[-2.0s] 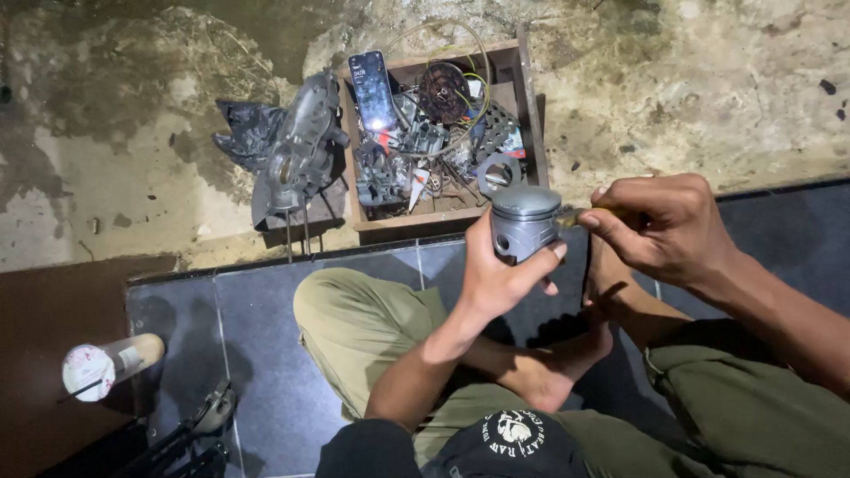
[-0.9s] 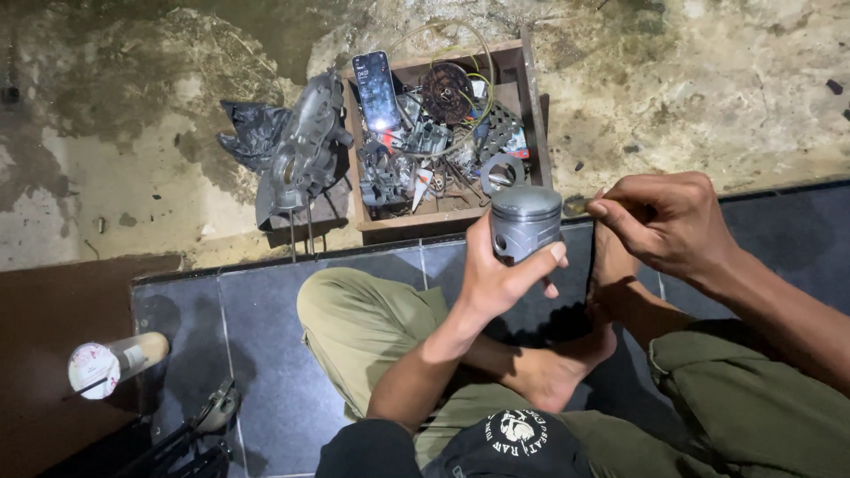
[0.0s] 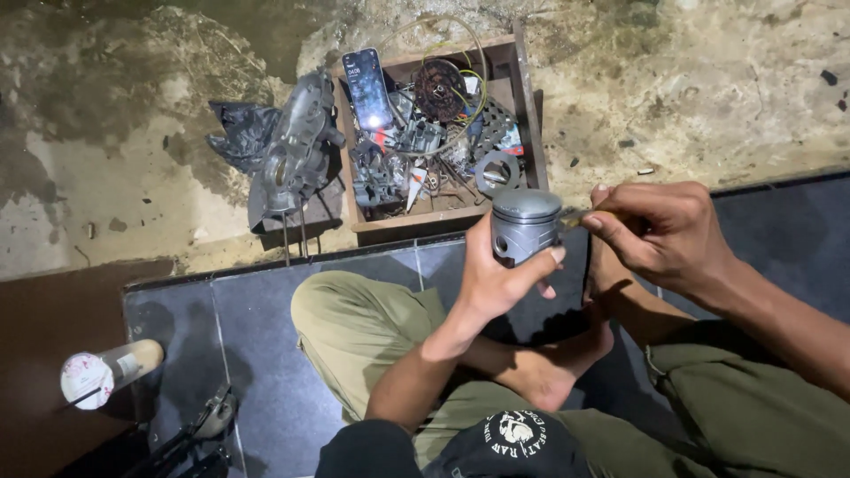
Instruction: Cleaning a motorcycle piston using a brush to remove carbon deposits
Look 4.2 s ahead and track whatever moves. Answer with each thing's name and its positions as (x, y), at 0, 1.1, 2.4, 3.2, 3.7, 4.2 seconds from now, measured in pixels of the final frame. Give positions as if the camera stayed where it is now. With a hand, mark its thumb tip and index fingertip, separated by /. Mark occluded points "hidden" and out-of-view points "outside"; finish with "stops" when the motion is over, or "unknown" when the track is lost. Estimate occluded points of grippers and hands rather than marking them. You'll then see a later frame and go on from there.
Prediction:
small yellow-handled wire brush: (598, 216) (591, 211) (586, 215) (586, 219) (575, 224) (592, 238)
left hand: (564, 252)/(549, 210) (557, 247)/(539, 207) (559, 250)/(544, 208) (553, 251)/(501, 194) (546, 247)/(485, 188) (566, 262)/(519, 201)
right hand: (586, 216)/(599, 221) (582, 213)/(595, 220) (579, 218)/(603, 228) (576, 223)/(599, 234) (569, 227)/(607, 247) (584, 240)/(618, 255)

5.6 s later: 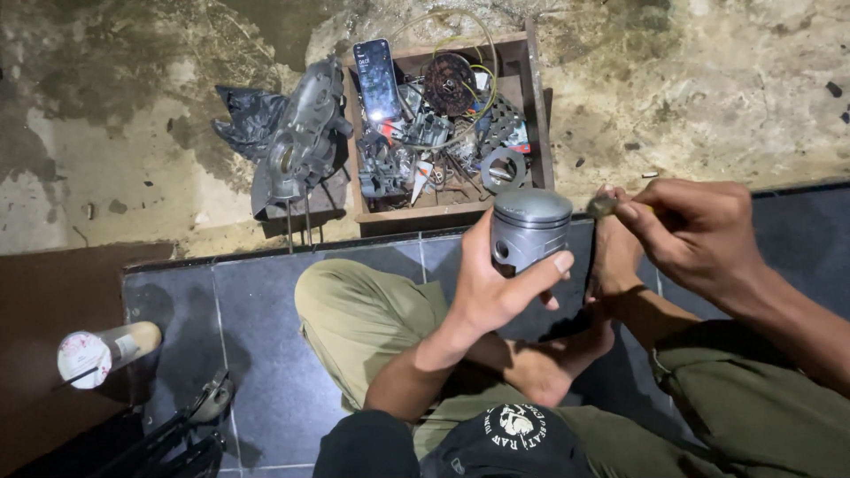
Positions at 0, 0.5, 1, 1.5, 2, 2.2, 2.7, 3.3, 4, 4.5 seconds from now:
silver motorcycle piston: (531, 230) (529, 239) (525, 260) (521, 274) (527, 279) (534, 273) (555, 257) (576, 227) (562, 224) (560, 231)
small yellow-handled wire brush: (630, 204) (611, 225) (599, 254) (597, 269) (609, 251) (618, 246) (646, 224) (658, 230) (660, 206) (673, 199)
left hand: (569, 256)/(551, 212) (566, 259)/(566, 237) (556, 281)/(558, 270) (552, 296)/(555, 280) (560, 303)/(565, 285) (565, 297)/(574, 270) (592, 288)/(592, 248) (613, 264)/(615, 219) (604, 260)/(609, 211) (605, 273)/(608, 227)
right hand: (618, 200)/(626, 220) (599, 223)/(624, 245) (589, 260)/(624, 264) (586, 281)/(627, 281) (606, 262)/(667, 272) (615, 257)/(664, 266) (643, 240)/(699, 255) (657, 240)/(687, 243) (649, 216)/(713, 235) (659, 208)/(729, 233)

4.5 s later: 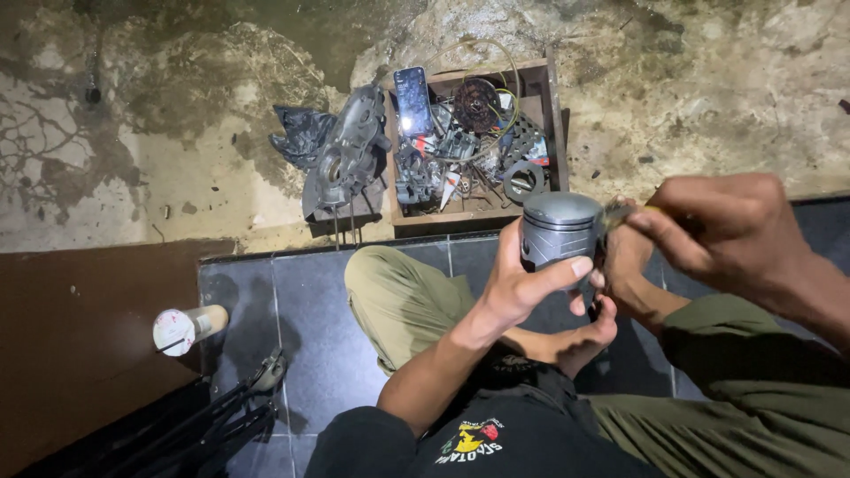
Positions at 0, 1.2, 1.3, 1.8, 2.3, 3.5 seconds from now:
silver motorcycle piston: (559, 234) (550, 244) (550, 244) (548, 242) (543, 239) (534, 238)
small yellow-handled wire brush: (645, 211) (621, 237) (632, 218) (629, 216) (626, 216) (606, 229)
left hand: (589, 264)/(596, 231) (580, 274)/(584, 237) (578, 274)/(588, 242) (576, 271)/(581, 241) (573, 267)/(578, 231) (564, 266)/(569, 237)
right hand: (635, 218)/(687, 237) (611, 251)/(665, 259) (624, 225)/(677, 244) (622, 231)/(650, 235) (617, 226)/(658, 237) (596, 237)/(648, 248)

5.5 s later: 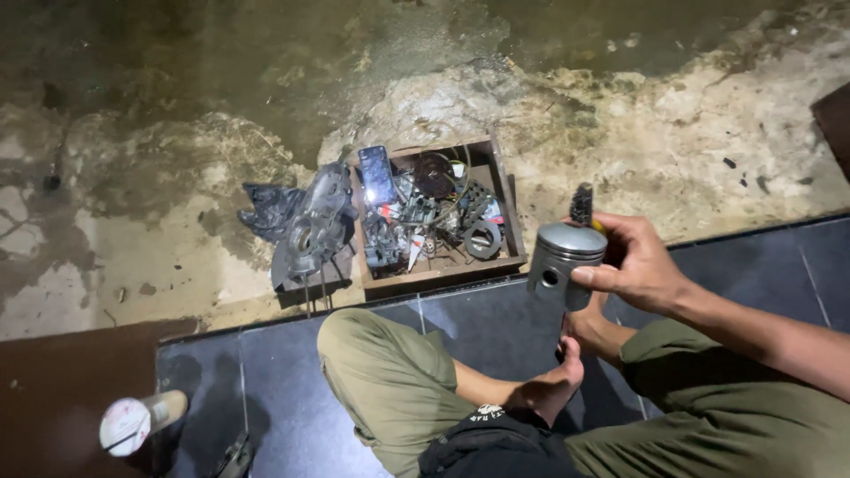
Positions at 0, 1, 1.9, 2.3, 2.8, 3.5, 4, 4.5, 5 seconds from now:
silver motorcycle piston: (566, 264) (566, 253) (534, 270) (506, 265) (505, 270) (505, 276) (504, 281) (505, 287) (504, 289)
small yellow-handled wire brush: (590, 220) (593, 211) (558, 239) (552, 260) (550, 274) (554, 272) (558, 264) (559, 274) (559, 279)
right hand: (572, 276)/(563, 233) (575, 262)/(563, 221) (532, 291)/(533, 245) (553, 260)/(552, 269) (548, 277)/(563, 283) (554, 277)/(573, 282) (556, 273)/(573, 277) (555, 285)/(578, 289) (558, 286)/(579, 288)

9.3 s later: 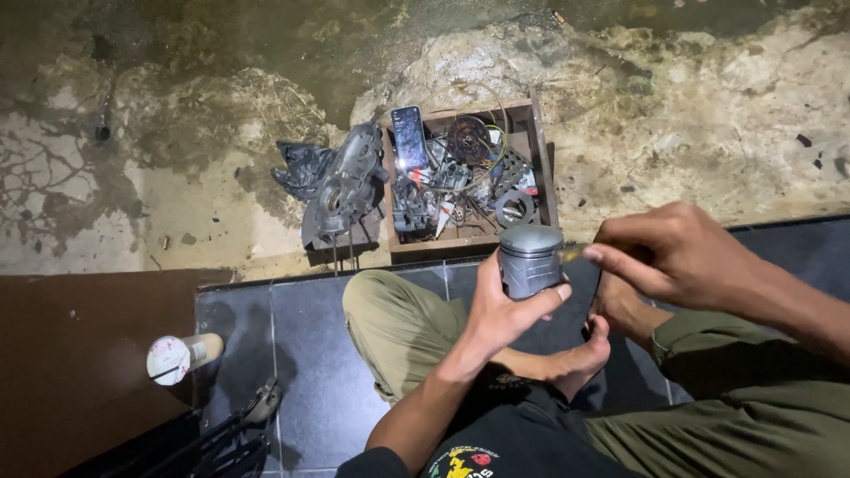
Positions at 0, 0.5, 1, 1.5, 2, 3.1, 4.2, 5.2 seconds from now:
small yellow-handled wire brush: (596, 250) (598, 245) (599, 243) (598, 245) (597, 250) (582, 266) (590, 251) (565, 257)
left hand: (567, 291)/(554, 247) (568, 290)/(556, 248) (568, 291)/(557, 248) (568, 291)/(557, 248) (566, 294)/(556, 254) (560, 297)/(546, 260) (563, 299)/(554, 263) (550, 290)/(538, 260)
right hand: (591, 259)/(616, 267) (594, 255)/(621, 264) (594, 257)/(619, 266) (591, 260)/(617, 270) (591, 264)/(624, 274) (580, 270)/(604, 276) (585, 267)/(611, 275) (559, 264)/(587, 273)

